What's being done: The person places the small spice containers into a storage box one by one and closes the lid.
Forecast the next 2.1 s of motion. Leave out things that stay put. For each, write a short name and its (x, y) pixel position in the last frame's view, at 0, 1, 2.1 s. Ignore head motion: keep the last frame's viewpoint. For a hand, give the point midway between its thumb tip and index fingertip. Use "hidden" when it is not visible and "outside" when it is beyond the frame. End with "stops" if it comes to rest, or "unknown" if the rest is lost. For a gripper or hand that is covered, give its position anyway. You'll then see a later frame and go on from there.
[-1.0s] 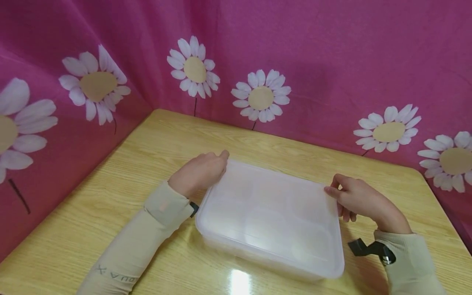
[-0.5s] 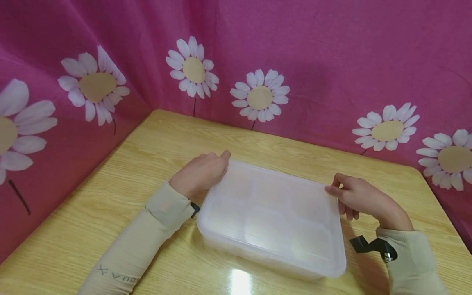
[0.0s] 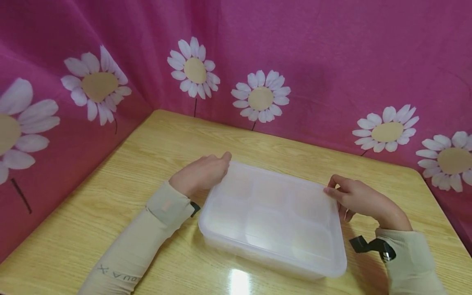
left hand: (233, 163) (250, 183) (246, 204)
right hand: (323, 193) (312, 195) (307, 222)

